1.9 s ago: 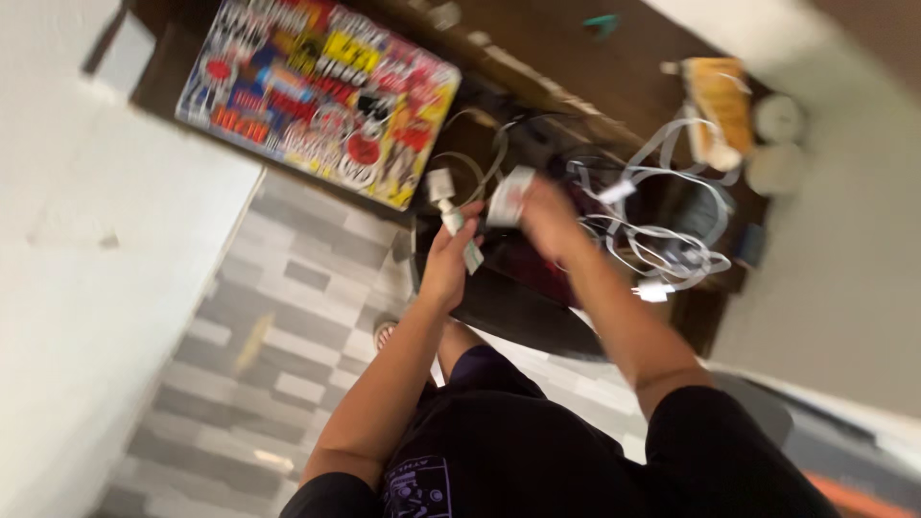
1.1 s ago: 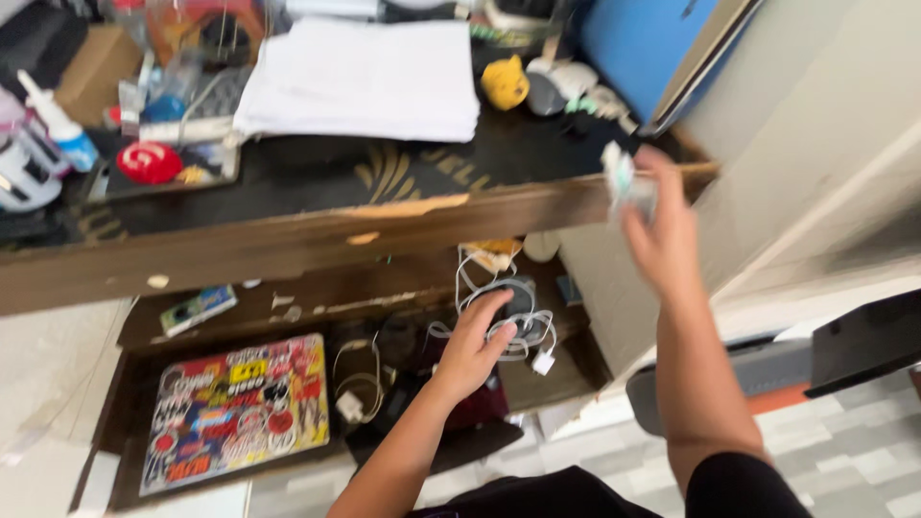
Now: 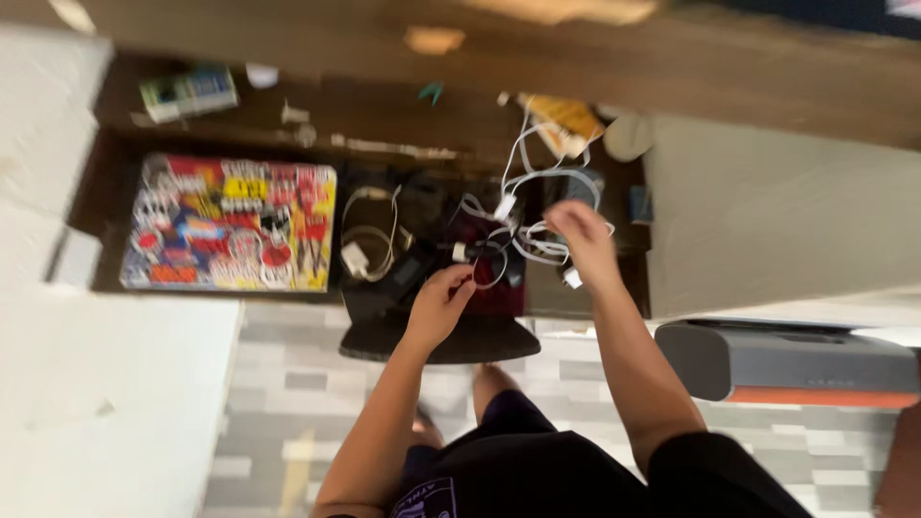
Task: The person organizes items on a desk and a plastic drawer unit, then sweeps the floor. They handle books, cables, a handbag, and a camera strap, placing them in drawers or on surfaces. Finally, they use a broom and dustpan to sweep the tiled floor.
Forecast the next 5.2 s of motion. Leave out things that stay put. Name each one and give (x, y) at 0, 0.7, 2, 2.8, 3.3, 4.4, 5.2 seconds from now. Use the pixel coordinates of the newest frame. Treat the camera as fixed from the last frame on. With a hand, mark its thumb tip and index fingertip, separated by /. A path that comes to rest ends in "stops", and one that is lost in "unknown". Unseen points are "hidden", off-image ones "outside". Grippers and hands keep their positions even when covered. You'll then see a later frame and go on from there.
yellow book: (563, 121) (559, 108) (490, 240) outside outside hidden outside
green and blue box: (189, 94) (189, 94) (189, 94) (189, 94) (189, 94) (197, 92) (178, 209)
left hand: (472, 284)/(472, 268) (495, 293)/(491, 270) (451, 259)/(392, 213) outside outside (209, 328)/(205, 318) (187, 255)/(132, 227)
right hand: (559, 219)/(558, 220) (575, 127)/(583, 111) (547, 239)/(543, 219) (650, 77)/outside outside (226, 124)/(219, 73) (265, 245)/(257, 189)

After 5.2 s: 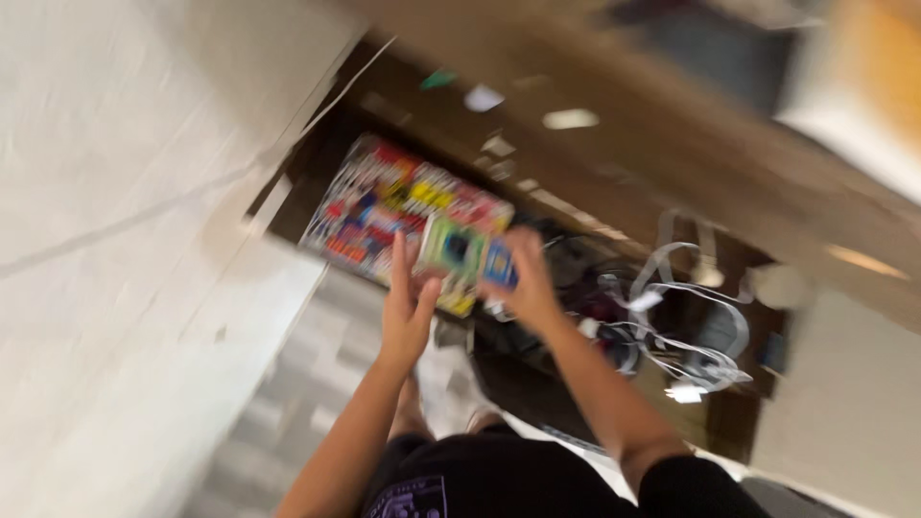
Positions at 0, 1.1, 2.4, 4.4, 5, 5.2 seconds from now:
green and blue box: (468, 255) (852, 46) hidden hidden hidden hidden
round white and purple disc: (484, 98) hidden (484, 95) (407, 295) (445, 318) (445, 324)
green clothespin: (623, 171) (623, 171) (623, 171) (623, 171) (625, 154) (604, 166)
left hand: (435, 283)/(396, 238) (867, 69)/(908, 8) (398, 350)/(400, 342) (412, 290)/(413, 291) (445, 313)/(446, 313) (445, 317)/(445, 317)
right hand: (477, 286)/(497, 238) outside (472, 127)/(487, 90) (473, 139)/(478, 133) (627, 158)/(630, 159) (615, 174)/(617, 175)

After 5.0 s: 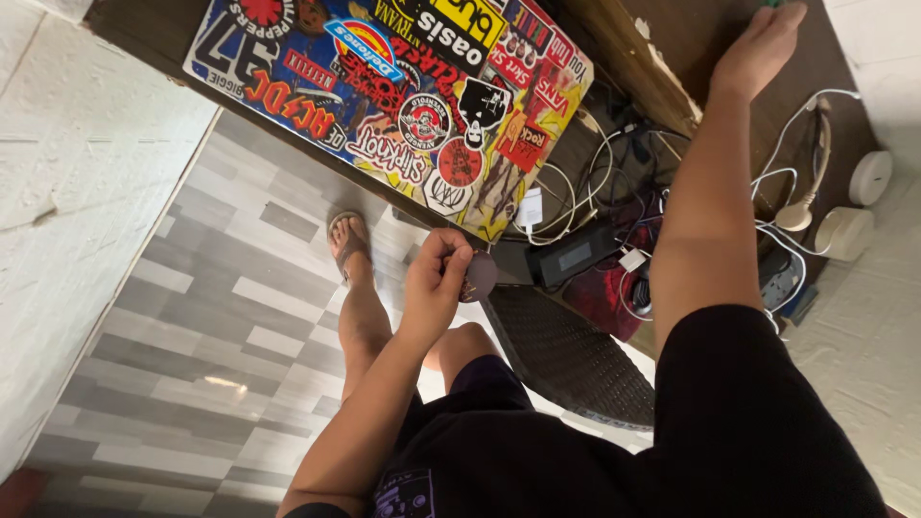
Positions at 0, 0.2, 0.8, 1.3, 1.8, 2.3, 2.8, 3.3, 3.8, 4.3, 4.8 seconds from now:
round white and purple disc: (478, 275) (479, 288) (535, 320) outside outside outside outside outside outside hidden hidden
green clothespin: (773, 4) (735, 21) (749, 97) outside outside outside outside outside outside outside outside
left hand: (466, 252)/(466, 252) (467, 262)/(468, 261) (528, 293)/(526, 294) outside outside outside outside outside outside outside outside
right hand: (768, 13)/(772, 15) (742, 39)/(746, 42) (741, 122)/(738, 132) outside outside outside outside outside outside outside (764, 461)/(767, 455)

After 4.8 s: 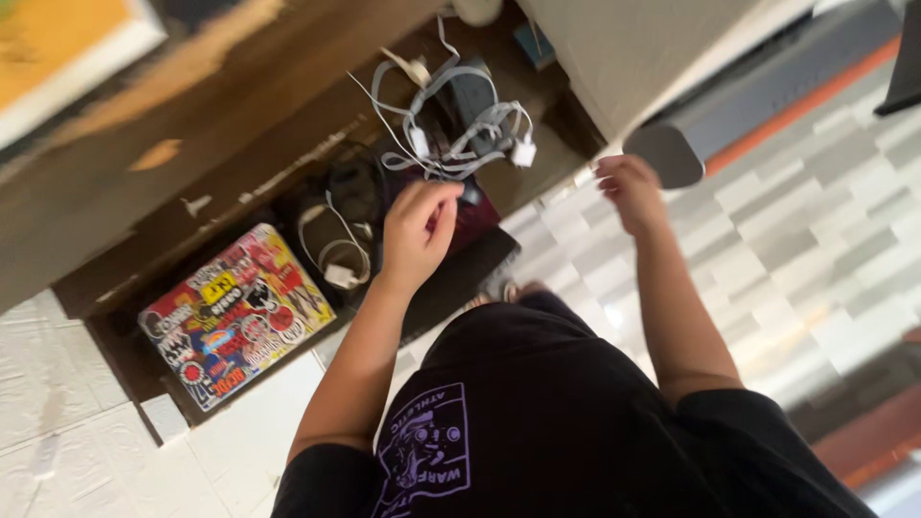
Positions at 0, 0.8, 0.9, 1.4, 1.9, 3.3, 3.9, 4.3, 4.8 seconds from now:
small flat blue pack: (534, 45) (534, 45) (534, 45) (521, 60) (534, 89) hidden hidden hidden hidden
cotton swab: hidden (506, 309) (506, 309) (506, 309) (506, 309) (506, 309) (506, 309) (506, 309) (516, 278)
left hand: (452, 199)/(458, 190) (508, 240)/(511, 229) (511, 237)/(513, 226) (510, 232)/(514, 221) (490, 186)/(492, 171) (473, 280)/(464, 254) (537, 395)/(539, 388) (511, 369)/(512, 363) (506, 355)/(507, 350)
right hand: (608, 168)/(603, 163) (535, 104)/(538, 79) (529, 81)/(536, 45) (518, 94)/(519, 68) (555, 115)/(550, 78) (577, 235)/(572, 226) (568, 353)/(567, 349) (513, 330)/(513, 324) (507, 291)/(509, 281)

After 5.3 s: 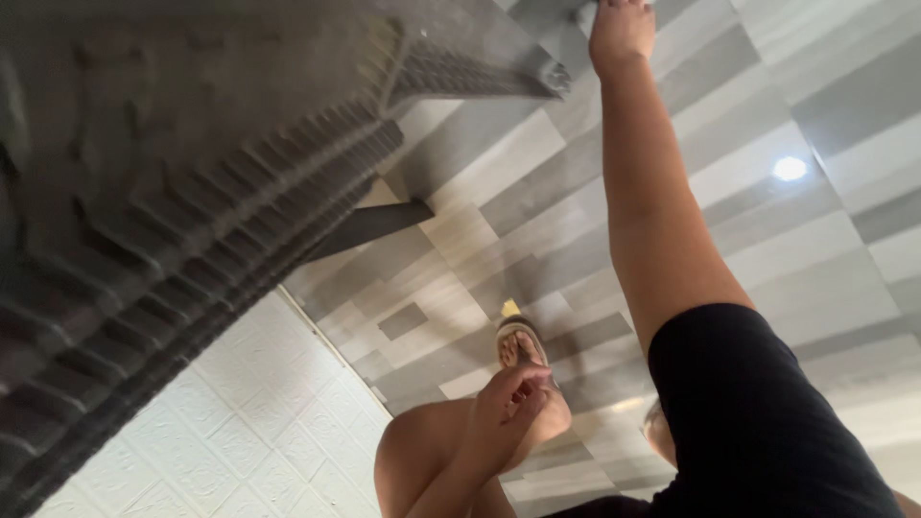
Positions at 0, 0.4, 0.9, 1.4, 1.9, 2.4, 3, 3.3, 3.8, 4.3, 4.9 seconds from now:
slim black lighter: (587, 14) (581, 26) (614, 260) hidden hidden hidden hidden hidden hidden hidden hidden
left hand: (541, 395)/(545, 372) (536, 393)/(539, 368) (602, 441)/(608, 424) unknown
right hand: (601, 7)/(603, 0) (600, 35)/(605, 10) (622, 282)/(627, 278) unknown

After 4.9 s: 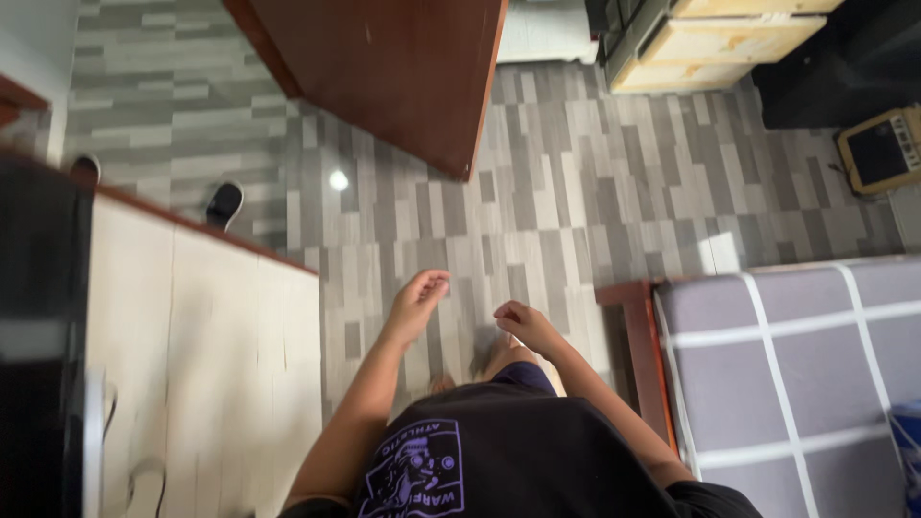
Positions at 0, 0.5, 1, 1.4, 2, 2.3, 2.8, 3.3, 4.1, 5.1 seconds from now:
reddish-brown wooden door: (389, 65) (389, 65) (304, 8) (285, 70) stops
brown leather handbag: hidden hidden outside outside outside outside outside outside (620, 64) outside
left hand: (444, 286)/(448, 279) (525, 103)/(526, 100) (560, 39)/(556, 31) outside outside outside outside (515, 28)/(512, 51) outside outside
right hand: (502, 323)/(499, 317) (520, 44)/outside outside outside outside outside outside outside (601, 29)/(565, 39) outside

